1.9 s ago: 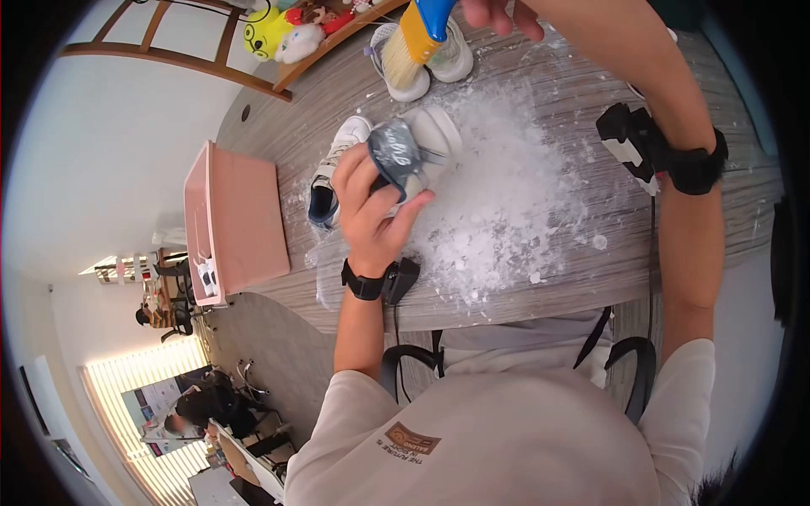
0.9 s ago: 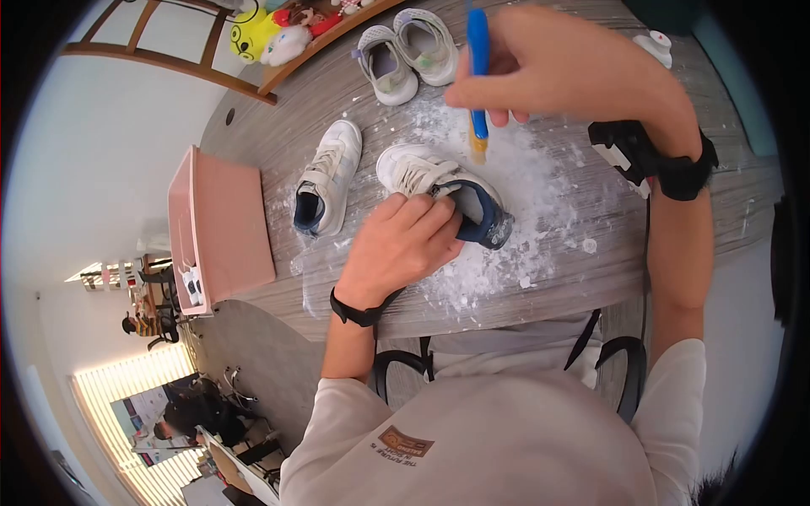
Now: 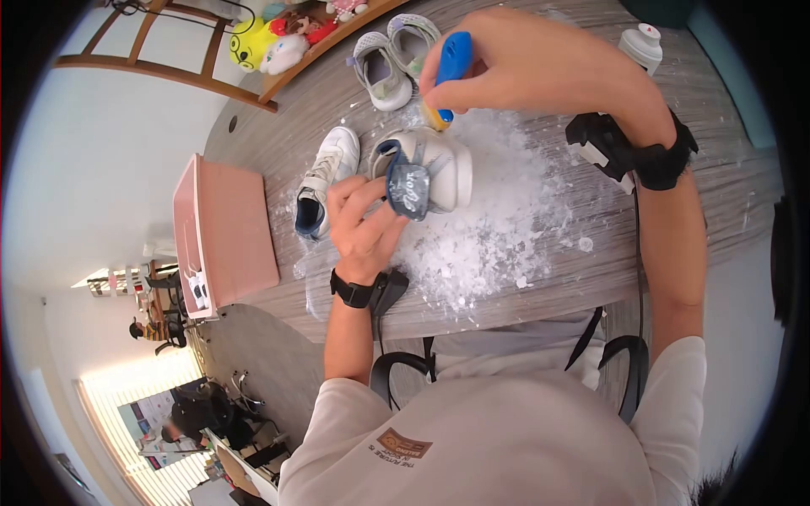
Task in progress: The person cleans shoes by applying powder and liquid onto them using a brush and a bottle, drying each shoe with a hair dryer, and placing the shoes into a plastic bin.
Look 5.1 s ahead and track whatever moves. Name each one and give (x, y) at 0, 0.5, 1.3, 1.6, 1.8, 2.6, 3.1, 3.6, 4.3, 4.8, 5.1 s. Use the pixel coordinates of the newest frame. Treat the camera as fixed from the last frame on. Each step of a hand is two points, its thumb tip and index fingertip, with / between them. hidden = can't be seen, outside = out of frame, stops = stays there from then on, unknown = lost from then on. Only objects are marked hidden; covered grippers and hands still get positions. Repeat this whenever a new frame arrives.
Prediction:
blue-handled paintbrush: (447, 76) (453, 79) (460, 66) (420, 56) (448, 77) (470, 84) (450, 75) (451, 114) (419, 81) (394, 75) (403, 86)
white sneaker with navy lining: (421, 171) (434, 179) (440, 188) (418, 183) (412, 187) (398, 162) (381, 150) (407, 161) (412, 166) (413, 169) (416, 172)
left hand: (404, 213)/(398, 201) (416, 218)/(412, 201) (421, 224)/(413, 206) (396, 209)/(384, 189) (382, 196)/(368, 174) (356, 178)/(359, 168) (379, 180)/(369, 181) (387, 182)/(381, 183) (389, 182)/(385, 187) (392, 187)/(390, 185) (400, 192)/(393, 188)
right hand: (439, 87)/(490, 82) (405, 29)/(470, 63) (447, 69)/(511, 70) outside/(430, 26) outside/(451, 38) (440, 48)/(511, 70) (432, 48)/(499, 62) (434, 107)/(500, 117) (424, 76)/(453, 98) (394, 80)/(411, 86) (400, 82)/(429, 91)

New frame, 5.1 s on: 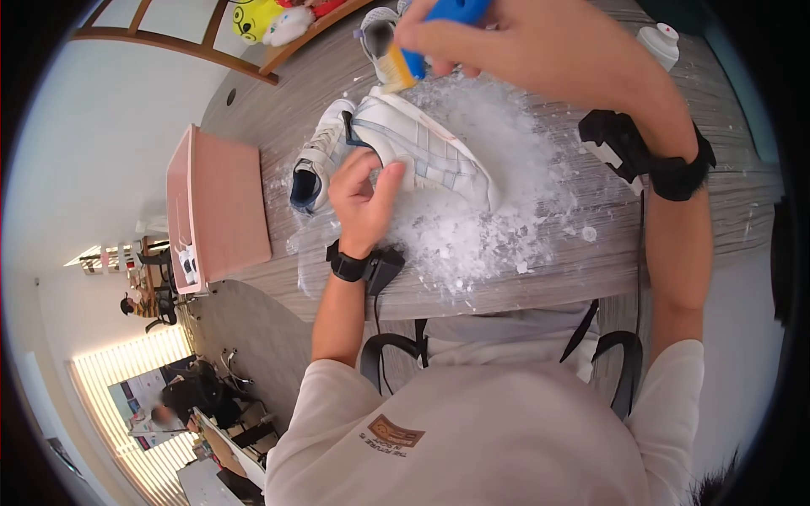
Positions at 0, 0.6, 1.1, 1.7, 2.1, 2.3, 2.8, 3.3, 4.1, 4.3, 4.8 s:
blue-handled paintbrush: (423, 44) (378, 49) (417, 67) (460, 102) (435, 75) (407, 43) (472, 52) (450, 73) (460, 62) (469, 90) (447, 34)
white sneaker with navy lining: (420, 147) (422, 147) (423, 148) (420, 144) (422, 144) (408, 138) (439, 141) (434, 144) (437, 141) stops
left hand: (402, 166)/(396, 161) (403, 167)/(396, 164) (405, 166)/(394, 165) (399, 160)/(394, 159) (398, 159)/(395, 158) (391, 155)/(384, 154) (447, 200)/(443, 181) (459, 212)/(435, 191) (461, 219)/(436, 188) (463, 216)/(438, 189) (460, 209)/(437, 189)
right hand: (422, 36)/(448, 54) (401, 20)/(411, 20) (404, 31)/(424, 26) (451, 79)/(483, 80) (429, 41)/(499, 57) outside/(436, 12) (455, 10)/(506, 22) (447, 68)/(501, 66) (453, 54)/(510, 72) (465, 66)/(515, 95) (439, 36)/(452, 33)

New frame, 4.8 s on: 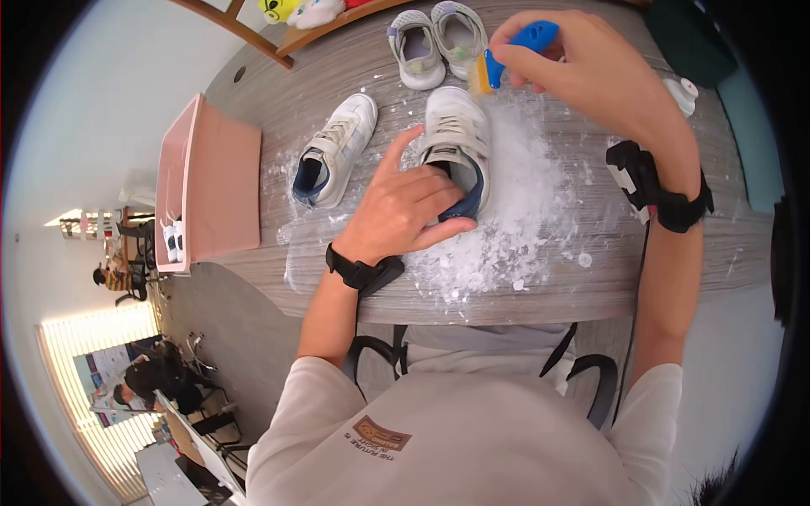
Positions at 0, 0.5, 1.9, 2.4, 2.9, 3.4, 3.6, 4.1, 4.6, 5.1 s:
blue-handled paintbrush: (509, 56) (505, 74) (502, 82) (509, 58) (469, 54) (457, 74) (483, 48) (491, 63) (504, 84) (502, 54)
left hand: (473, 222)/(453, 199) (431, 189)/(429, 182) (386, 152)/(397, 134) (407, 154)/(414, 140) (432, 172)/(431, 155) (436, 172)/(434, 155) (433, 170)/(433, 155) (435, 168)/(435, 154) stops
right hand: (506, 57)/(509, 55) (504, 59)/(511, 68) (502, 57)/(506, 64) (509, 41)/(513, 45) (476, 38)/(478, 35) (469, 55)/(466, 49) (492, 31)/(489, 29) (495, 48)/(494, 50) (502, 56)/(522, 67) (514, 60)/(533, 67)

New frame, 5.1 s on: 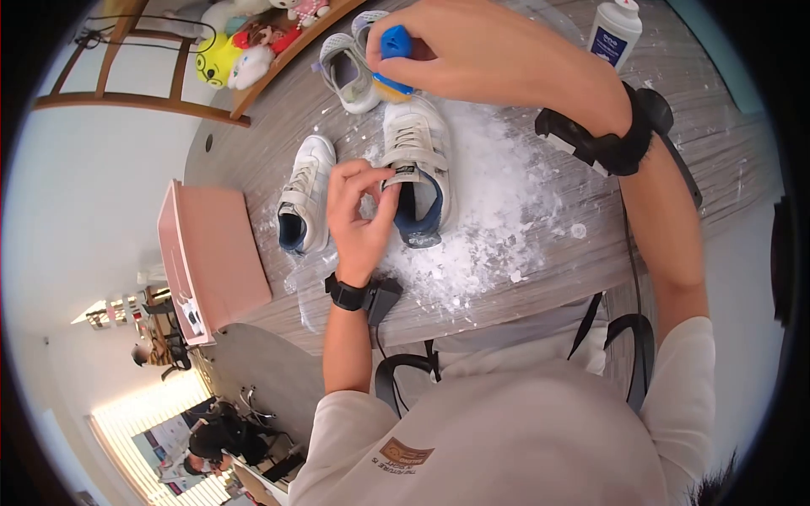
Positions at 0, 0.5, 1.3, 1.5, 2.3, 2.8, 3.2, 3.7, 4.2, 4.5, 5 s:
blue-handled paintbrush: (394, 61) (393, 63) (436, 63) (444, 70) (427, 84) (433, 85) (449, 62) (412, 76) (370, 131) (421, 71) (394, 66)
white sneaker with navy lining: (416, 167) (418, 175) (423, 178) (424, 177) (430, 186) (423, 181) (413, 177) (403, 173) (391, 168) (374, 159) (373, 148)
left hand: (395, 188)/(391, 173) (391, 195)/(376, 170) (383, 195)/(382, 170) (386, 195)/(387, 172) (434, 279)/(423, 234) (425, 265)/(416, 237) (382, 239)/(374, 221) (331, 228)/(351, 179) (313, 209)/(334, 162) (298, 188)/(324, 150) (287, 183)/(318, 146)
right hand: (405, 63)/(436, 57) (400, 54)/(439, 55) (427, 39)/(469, 39) (438, 53)/(478, 49) (430, 56)/(490, 60) (426, 47)/(475, 46) (444, 17)/(500, 34) (419, 7)/(502, 46) (364, 88)/(427, 119) (419, 16)/(476, 45) (425, 41)/(465, 26)

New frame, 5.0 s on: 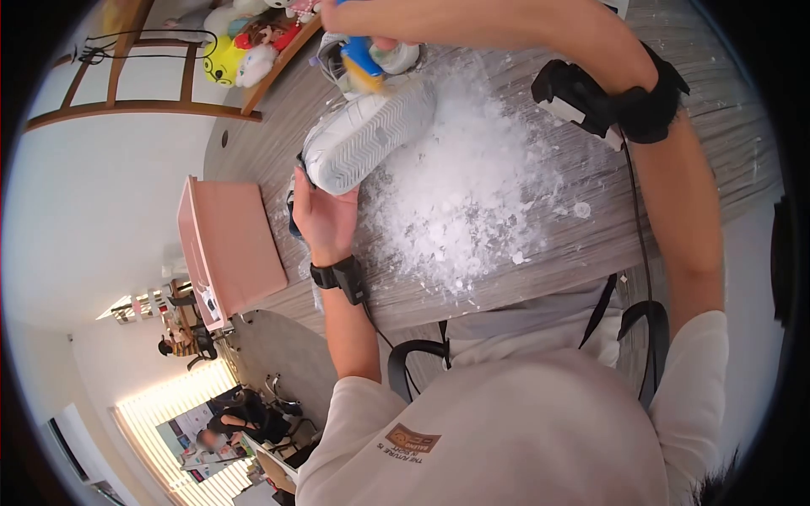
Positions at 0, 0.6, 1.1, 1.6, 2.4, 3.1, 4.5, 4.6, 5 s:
blue-handled paintbrush: (359, 56) (267, 162) (282, 155) (280, 125) (365, 93) (286, 146) (396, 63) (396, 71) (405, 68)
white sneaker with navy lining: (367, 134) (357, 140) (362, 126) (337, 151) (345, 138) (313, 143) (375, 166) (384, 193) (429, 154)
left hand: (288, 172)/(316, 136) (298, 171)/(311, 143) (289, 166)/(313, 152) (281, 170)/(302, 147) (282, 167)/(301, 179) (280, 170)/(303, 173) (285, 192)/(317, 162) (291, 204)/(328, 183) (402, 215)/(393, 196)
right hand: (383, 28)/(426, 7) (263, 176)/(314, 153) (282, 169)/(311, 120) (289, 141)/(329, 99) (350, 88)/(423, 51) (293, 167)/(306, 127) (377, 14)/(438, 8) (374, 22)/(436, 17) (409, 63)/(452, 47)

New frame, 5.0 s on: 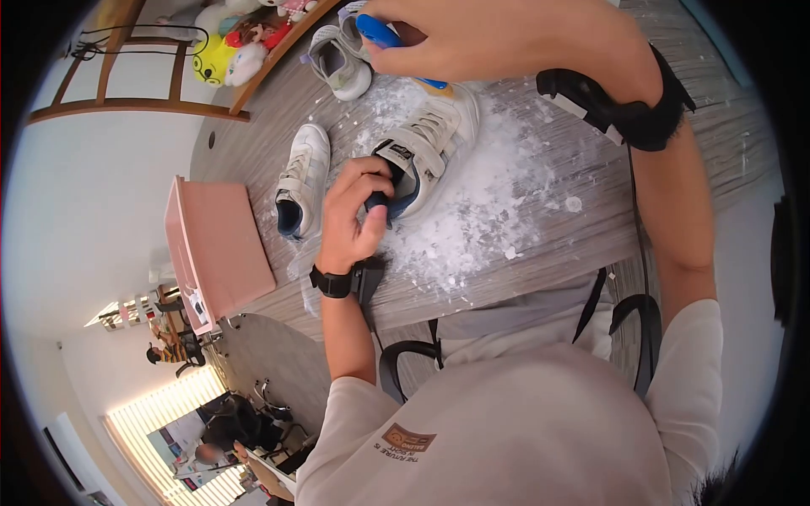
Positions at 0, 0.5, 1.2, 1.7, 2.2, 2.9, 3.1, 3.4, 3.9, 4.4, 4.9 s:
blue-handled paintbrush: (405, 58) (406, 54) outside outside outside (424, 29) (421, 26) (400, 62) (402, 51) (376, 56) (409, 32)
white sneaker with navy lining: (423, 148) (421, 146) (441, 128) (482, 52) (398, 49) stops
white sneaker with navy lining: (301, 181) (301, 181) (301, 181) (301, 181) (301, 181) (348, 187) (427, 168) (435, 161) (437, 161) (444, 158) (441, 152)
left hand: (395, 210)/(385, 192) (423, 214)/(397, 183) (415, 213)/(396, 188) (470, 85)/(447, 44) (316, 196)/(254, 176) (348, 231)/(293, 182) (410, 216)/(363, 145) (412, 227)/(371, 150) (399, 213)/(375, 191) (392, 200)/(376, 194) (393, 196)/(377, 186)
right hand: (411, 53)/(451, 40) (405, 38)/(441, 26) outside outside outside (414, 26)/(442, 27) (398, 14)/(436, 7) (389, 62)/(424, 57) (385, 36)/(468, 25) (338, 41)/(428, 16) (367, 13)/(437, 1)

